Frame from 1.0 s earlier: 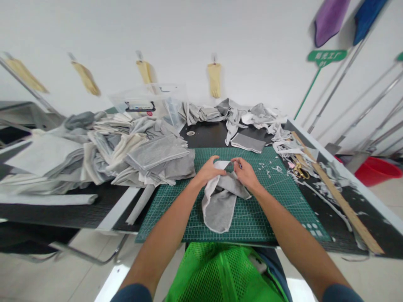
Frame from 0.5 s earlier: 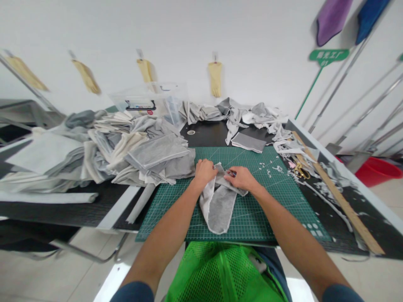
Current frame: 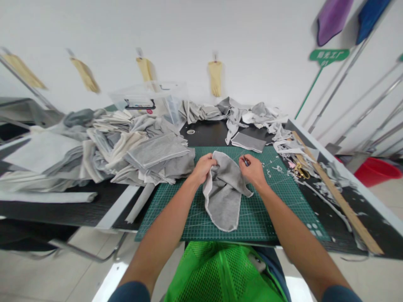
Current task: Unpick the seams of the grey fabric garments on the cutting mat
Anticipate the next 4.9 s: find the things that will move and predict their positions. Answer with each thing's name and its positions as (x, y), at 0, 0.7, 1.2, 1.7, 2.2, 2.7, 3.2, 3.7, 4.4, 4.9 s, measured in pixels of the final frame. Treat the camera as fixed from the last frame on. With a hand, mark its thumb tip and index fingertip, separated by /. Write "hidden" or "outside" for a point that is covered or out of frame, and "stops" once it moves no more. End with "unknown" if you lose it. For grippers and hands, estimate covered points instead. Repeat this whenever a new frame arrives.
small black thread snips: (246, 161) (241, 162) (240, 163) (241, 162) (234, 164) (235, 164) (235, 163) (238, 162) (241, 161) (243, 161)
left hand: (218, 164)/(218, 161) (231, 167)/(230, 165) (230, 167)/(227, 167) (228, 161)/(227, 162) (225, 160)/(226, 159) (226, 162)/(229, 162) (228, 163)/(229, 164) (228, 161)/(228, 162) (219, 153)/(220, 158) (226, 166)/(226, 164)
right hand: (240, 160)/(239, 162) (232, 162)/(231, 164) (232, 161)/(234, 168) (235, 160)/(234, 159) (230, 167)/(228, 163) stops

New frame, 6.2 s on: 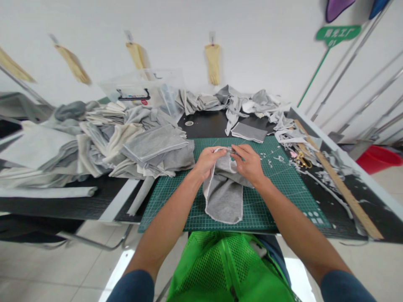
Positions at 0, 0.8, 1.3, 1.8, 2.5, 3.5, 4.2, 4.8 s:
grey fabric garment with white seams: (225, 185) (226, 186) (226, 186) (226, 186) (226, 186) (228, 182) (228, 181) (230, 176)
small black thread snips: (236, 153) (236, 153) (236, 154) (236, 154) (241, 152) (249, 150) stops
left hand: (229, 152)/(230, 152) (230, 154)/(229, 155) (230, 153)/(230, 154) (229, 154)/(230, 154) (229, 153)/(232, 154) (223, 151)/(221, 153) (222, 163)/(227, 153) (222, 153)/(222, 153)
right hand: (232, 155)/(229, 146) (234, 154)/(229, 148) (233, 155)/(229, 148) (233, 155)/(230, 148) (234, 153)/(233, 148) (239, 153)/(242, 154) (238, 150)/(240, 152) (241, 150)/(241, 149)

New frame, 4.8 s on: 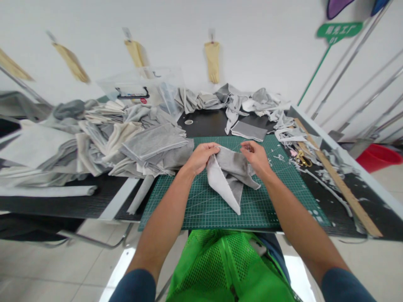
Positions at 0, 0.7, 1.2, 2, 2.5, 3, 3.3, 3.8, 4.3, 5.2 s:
small black thread snips: (249, 148) (242, 150) (238, 151) (238, 152) (237, 152) (238, 152) (238, 151) (238, 152) (245, 150) (237, 152)
right hand: (241, 149)/(241, 147) (234, 152)/(235, 143) (233, 155)/(230, 147) (235, 152)/(231, 149) (233, 154)/(229, 149) (233, 154)/(230, 148) (234, 153)/(230, 149) (234, 154)/(231, 150) (236, 151)/(236, 144) (233, 155)/(230, 149)

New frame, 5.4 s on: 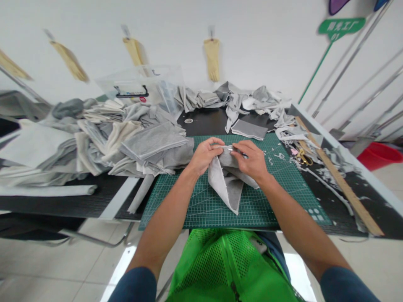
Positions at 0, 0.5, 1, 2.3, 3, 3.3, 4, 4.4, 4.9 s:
small black thread snips: (238, 151) (238, 150) (240, 150) (251, 147) (238, 152) (243, 152) (242, 152) (237, 153) (237, 153)
left hand: (226, 151)/(223, 145) (227, 152)/(225, 145) (227, 153)/(226, 145) (218, 146)/(216, 149) (229, 155)/(221, 152) (229, 158)/(225, 149) (228, 151)/(221, 147) (225, 150)/(224, 146) (224, 149)/(227, 147)
right hand: (233, 153)/(231, 147) (234, 151)/(231, 149) (236, 150)/(233, 149) (239, 149)/(241, 153) (231, 155)/(229, 147) (236, 153)/(235, 153) (235, 155)/(234, 148) (227, 158)/(226, 148) (229, 156)/(227, 150)

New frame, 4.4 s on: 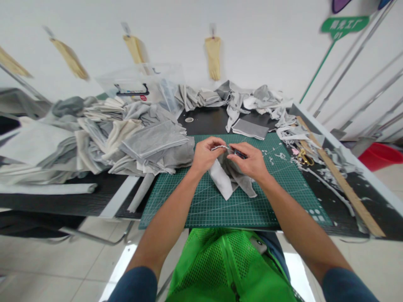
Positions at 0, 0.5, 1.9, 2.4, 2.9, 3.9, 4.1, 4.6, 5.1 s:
grey fabric garment with white seams: (230, 173) (231, 173) (231, 173) (231, 173) (237, 166) (232, 169) stops
small black thread snips: (238, 153) (238, 152) (240, 152) (241, 151) (259, 146) (241, 147) stops
left hand: (226, 149)/(225, 146) (225, 149)/(228, 146) (225, 149)/(228, 147) (227, 150)/(226, 141) (218, 152)/(221, 152) (216, 142)/(212, 146) (216, 143)/(211, 147) stops
right hand: (228, 157)/(227, 147) (230, 155)/(228, 149) (232, 154)/(229, 151) (230, 156)/(232, 145) (246, 147)/(248, 150) (238, 150)/(235, 143) stops

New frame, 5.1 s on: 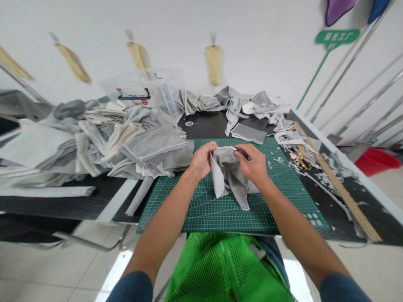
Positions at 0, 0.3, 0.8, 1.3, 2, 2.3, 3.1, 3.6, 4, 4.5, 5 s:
small black thread snips: (241, 152) (242, 152) (240, 152) (241, 152) (251, 150) (248, 153) (244, 150) (238, 155) stops
left hand: (217, 148)/(213, 153) (217, 147)/(213, 152) (217, 148)/(213, 152) (217, 149)/(213, 152) (222, 149)/(218, 153) (228, 162)/(226, 157) (225, 150)/(222, 151) (225, 152)/(219, 148) (229, 152)/(222, 147) stops
right hand: (237, 153)/(234, 149) (238, 153)/(234, 150) (238, 154)/(235, 149) (238, 154)/(234, 150) (236, 153)/(242, 140) (236, 153)/(237, 151) (239, 151)/(239, 144) (233, 157)/(229, 149) (234, 157)/(229, 151) stops

